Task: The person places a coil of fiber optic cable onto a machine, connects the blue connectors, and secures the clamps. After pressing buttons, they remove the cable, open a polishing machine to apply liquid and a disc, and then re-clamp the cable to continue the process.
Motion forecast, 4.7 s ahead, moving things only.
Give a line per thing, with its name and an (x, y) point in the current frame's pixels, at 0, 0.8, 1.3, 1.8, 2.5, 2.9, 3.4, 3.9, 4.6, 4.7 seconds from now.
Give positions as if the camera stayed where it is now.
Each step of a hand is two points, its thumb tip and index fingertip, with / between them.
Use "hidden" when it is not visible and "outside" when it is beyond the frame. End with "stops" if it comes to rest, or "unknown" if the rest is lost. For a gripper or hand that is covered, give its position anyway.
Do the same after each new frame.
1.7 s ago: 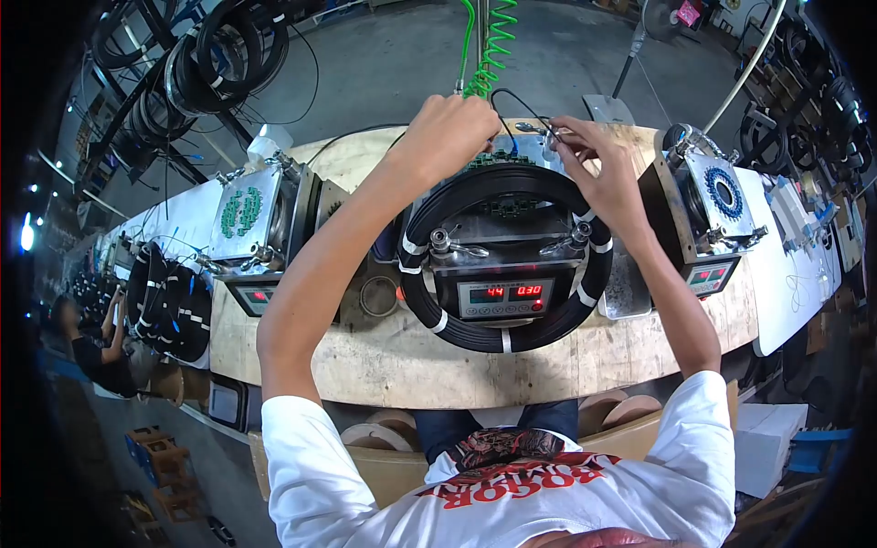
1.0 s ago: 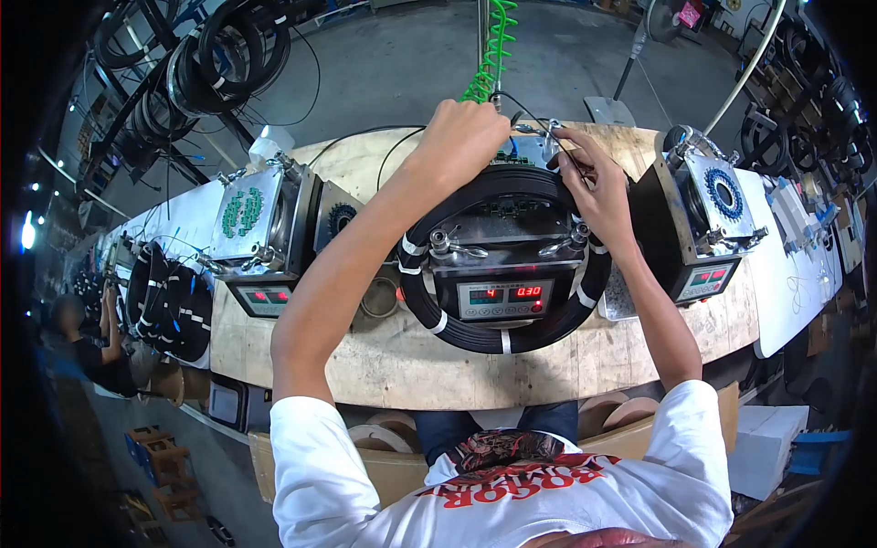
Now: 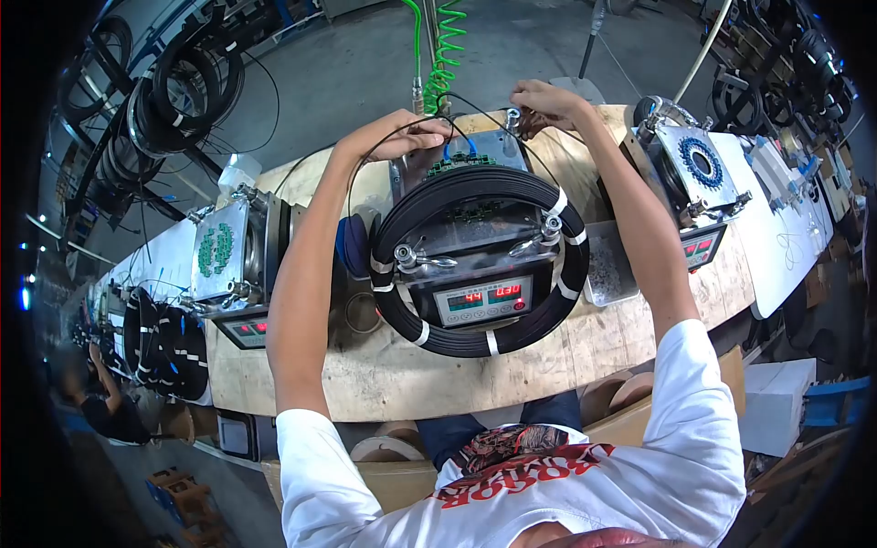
left hand: (441, 143)/(454, 136) (441, 133)/(443, 134) (374, 122)/(381, 126) (372, 130)/(379, 131) (385, 262)/(374, 237) (438, 295)/(405, 296) (389, 282)/(378, 282) (391, 287)/(384, 287) (390, 281)/(367, 261) (386, 283)/(365, 251)
right hand: (508, 99)/(510, 103) (511, 95)/(514, 87) (555, 182)/(555, 159) (573, 203)/(571, 181) (565, 219)/(567, 192) (543, 229)/(562, 200) (541, 231)/(560, 203) (541, 231)/(559, 203) (530, 258)/(570, 215) (554, 263)/(583, 226)

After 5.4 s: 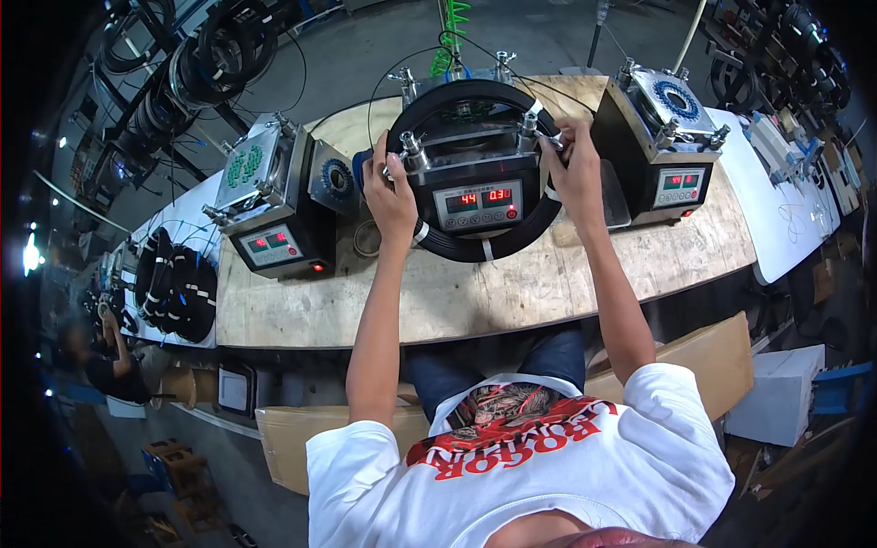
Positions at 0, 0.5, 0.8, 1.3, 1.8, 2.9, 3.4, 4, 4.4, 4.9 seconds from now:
left hand: (393, 155)/(386, 134) (396, 155)/(385, 135) (394, 157)/(387, 141) (395, 158)/(384, 139) (393, 167)/(379, 147) (381, 164)/(386, 156) (380, 167)/(391, 164) (379, 173)/(381, 163) (391, 167)/(384, 167) (390, 169)/(386, 165)
right hand: (544, 142)/(561, 129) (540, 161)/(566, 133) (511, 215)/(495, 173) (511, 216)/(488, 174) (515, 207)/(515, 175) (570, 135)/(559, 153) (570, 137)/(557, 153) (564, 131)/(555, 146) (549, 142)/(555, 136) (553, 135)/(556, 140)

